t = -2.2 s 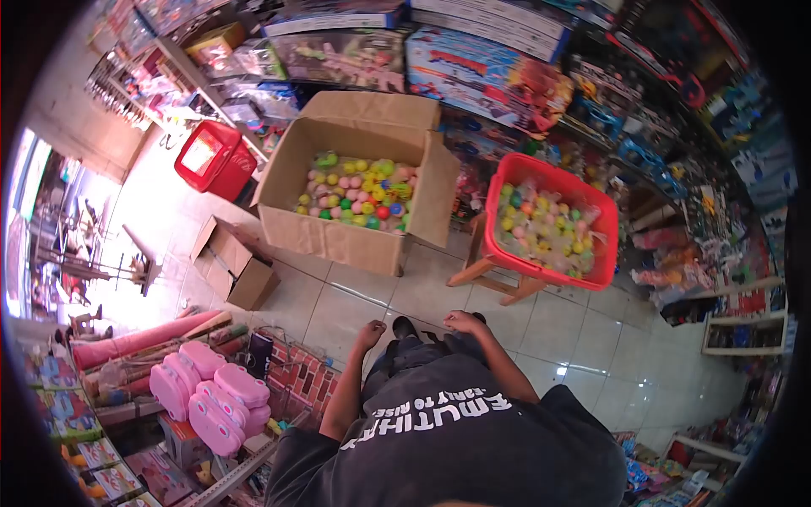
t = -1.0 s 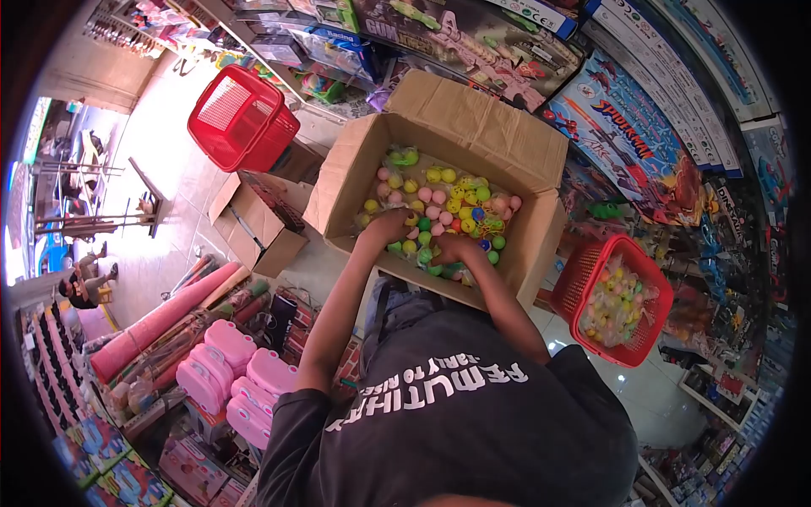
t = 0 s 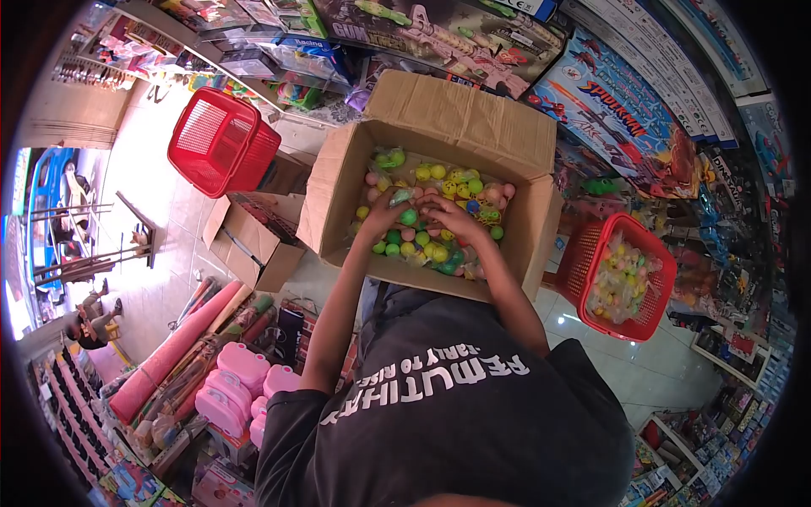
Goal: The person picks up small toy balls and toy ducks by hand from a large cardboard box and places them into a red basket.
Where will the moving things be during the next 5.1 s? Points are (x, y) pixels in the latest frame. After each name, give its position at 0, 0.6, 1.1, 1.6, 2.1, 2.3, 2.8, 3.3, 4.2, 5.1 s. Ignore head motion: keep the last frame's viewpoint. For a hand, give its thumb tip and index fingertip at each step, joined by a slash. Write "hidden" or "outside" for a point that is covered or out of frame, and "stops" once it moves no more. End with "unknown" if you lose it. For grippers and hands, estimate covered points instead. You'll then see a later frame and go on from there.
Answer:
bagged light green toy: (400, 196) (411, 222) (410, 212) (449, 274) (537, 337) (565, 355) (611, 364) (650, 311) (644, 299) (650, 302)
bagged yellow toy duck: hidden hidden (448, 242) (471, 285) (555, 358) (579, 378) (623, 383) (659, 327) (646, 316) (646, 318)
left hand: (412, 201)/(410, 194) (414, 234)/(410, 213) (420, 224)/(421, 203) (465, 287)/(470, 262) (546, 346)/(550, 327) (569, 365)/(572, 348) (615, 364)/(616, 351) (652, 312)/(652, 306) (643, 301)/(646, 287) (652, 301)/(653, 290)
right hand: (425, 211)/(419, 208) (435, 264)/(437, 242) (464, 238)/(459, 231) (485, 287)/(483, 270) (551, 359)/(555, 350) (575, 377)/(575, 370) (616, 381)/(620, 376) (652, 327)/(655, 327) (628, 325)/(632, 323) (625, 326)/(627, 324)

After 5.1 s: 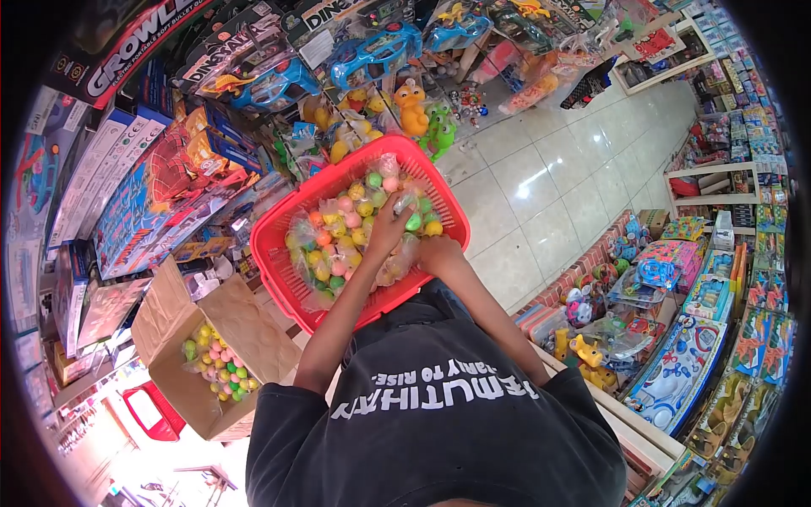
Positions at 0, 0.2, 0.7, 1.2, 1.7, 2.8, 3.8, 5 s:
bagged light green toy: (409, 214) (420, 208) (432, 212) (428, 205) (422, 203) (433, 225) hidden hidden
bagged yellow toy duck: (432, 228) (435, 226) hidden hidden hidden (443, 246) hidden hidden
left hand: (413, 207)/(407, 191) (419, 200)/(410, 186) (430, 212)/(414, 188) (424, 219)/(421, 199) (414, 221)/(415, 198) (398, 323)/(409, 322) (365, 378)/(364, 373) (200, 399)/(197, 391)
right hand: (423, 261)/(430, 251) (424, 258)/(431, 246) (430, 252)/(434, 242) (427, 249)/(432, 218) (428, 242)/(430, 211) (443, 293)/(449, 291) (414, 337)/(418, 334) (213, 364)/(210, 351)

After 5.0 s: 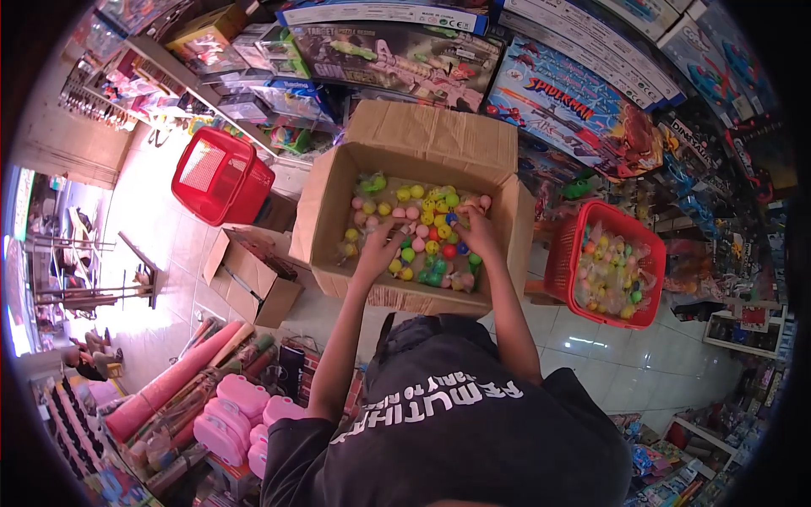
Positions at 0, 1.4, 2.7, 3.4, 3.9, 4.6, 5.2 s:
bagged pink toy duck: hidden (415, 204) (389, 216) (453, 262) (549, 316) (617, 322) (638, 266)
bagged yellow toy duck: hidden hidden (423, 209) (475, 273) (568, 325) (635, 338) (676, 271)
left hand: (404, 233)/(405, 223) (418, 215)/(418, 193) (390, 201)/(394, 201) (462, 268)/(469, 249) (560, 325)/(563, 308) (625, 335)/(622, 320) (648, 254)/(637, 252)
right hand: (450, 225)/(457, 214) (429, 198)/(419, 207) (418, 213)/(424, 208) (473, 282)/(471, 268) (573, 333)/(565, 323) (625, 350)/(635, 342) (677, 275)/(680, 273)

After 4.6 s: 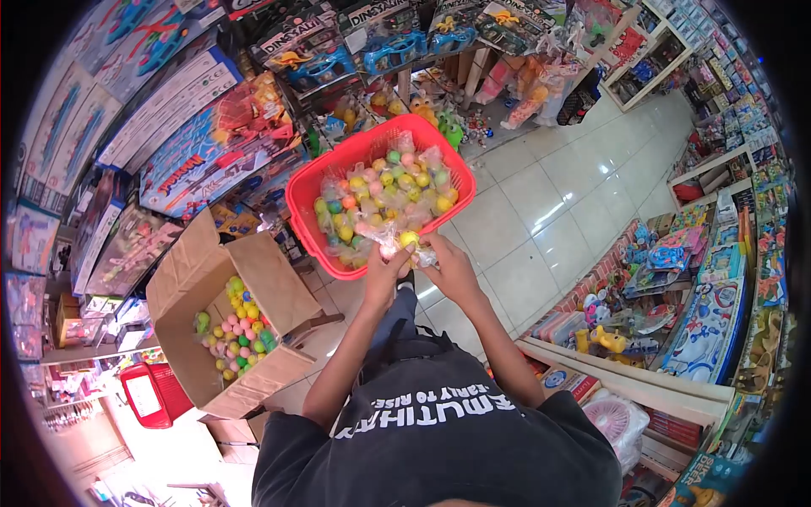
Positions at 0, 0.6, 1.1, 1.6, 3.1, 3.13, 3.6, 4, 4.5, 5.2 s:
bagged pink toy duck: (387, 247) (382, 170) (374, 170) (389, 166) (404, 161) (404, 161) (406, 161) (400, 166) (412, 174) (427, 183)
bagged yellow toy duck: (412, 243) (414, 125) (406, 134) (409, 136) stops
left hand: (408, 248)/(398, 237) (372, 152)/(377, 158) (370, 163)/(368, 163) (387, 161)/(381, 159) (405, 158)/(399, 149) (406, 159)/(400, 149) (408, 163)/(401, 153) (401, 164)/(396, 160) (415, 169)/(404, 164) (433, 189)/(420, 181)
right hand: (421, 262)/(426, 243) (427, 125)/(427, 119) (417, 145)/(414, 141) (421, 158)/(419, 154) (419, 178)/(417, 153) (418, 179)/(417, 153) (425, 181)/(423, 154) (424, 171)/(421, 151) (449, 162)/(442, 150) (453, 193)/(450, 189)

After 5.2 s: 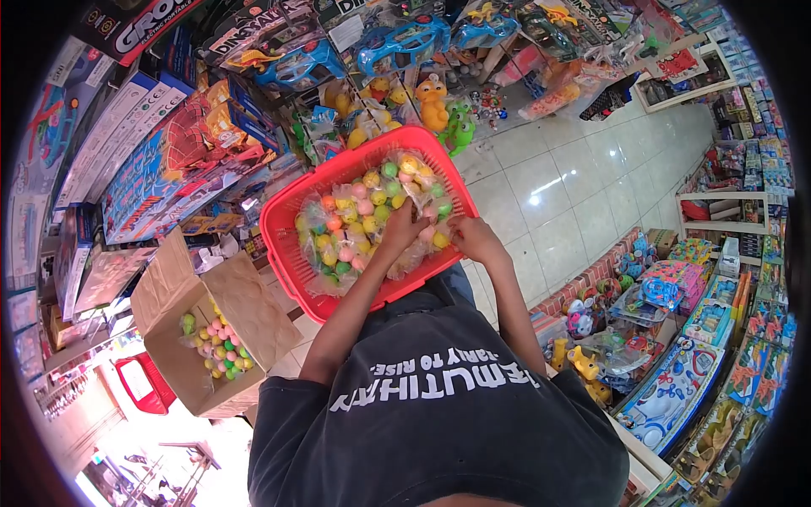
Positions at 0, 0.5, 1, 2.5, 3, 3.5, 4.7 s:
left hand: (431, 221)/(417, 206) (428, 232)/(422, 209) (428, 234)/(421, 222) (392, 350)/(388, 349) (360, 376)/(361, 372) (297, 410)/(296, 402) (235, 367)/(231, 354)
right hand: (453, 235)/(451, 227) (448, 249)/(445, 241) (452, 246)/(441, 233) (450, 324)/(456, 326) (415, 331)/(418, 330) (316, 396)/(318, 390) (264, 341)/(259, 333)

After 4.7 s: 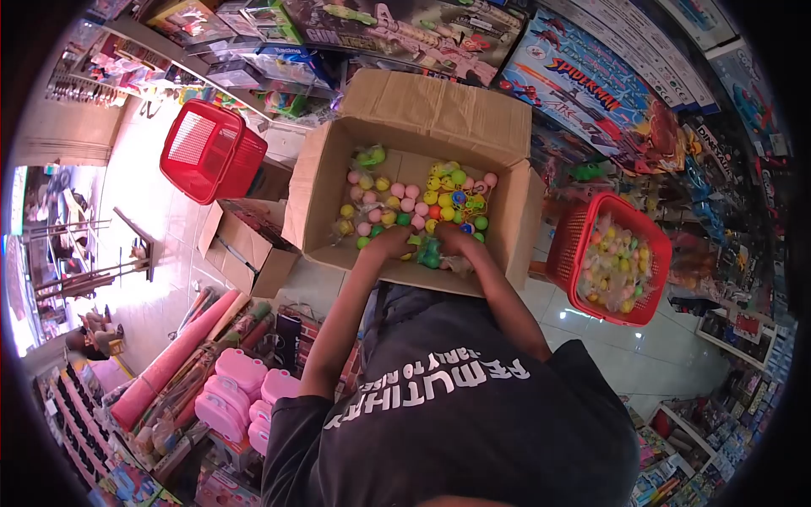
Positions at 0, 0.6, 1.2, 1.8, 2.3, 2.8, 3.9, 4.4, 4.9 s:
bagged dark green toy: (428, 252) (413, 220) (399, 213) (418, 216) (459, 239) (563, 313) (628, 277) (626, 263) (627, 283)
bagged green toy with handle: hidden hidden hidden (431, 241) (482, 263) (576, 332) (670, 289) (639, 269) (643, 270)
left hand: (418, 251)/(415, 234) (416, 231)/(415, 209) (407, 207)/(400, 211) (426, 217)/(427, 211) (475, 254)/(475, 246) (569, 321)/(565, 310) (634, 272)/(627, 259) (632, 257)/(624, 247) (636, 278)/(630, 271)
right hand: (441, 250)/(436, 238) (427, 223)/(422, 219) (429, 252)/(422, 234) (438, 253)/(435, 224) (480, 279)/(499, 255) (573, 338)/(575, 336) (667, 298)/(671, 298) (639, 278)/(644, 272) (641, 277)/(647, 273)

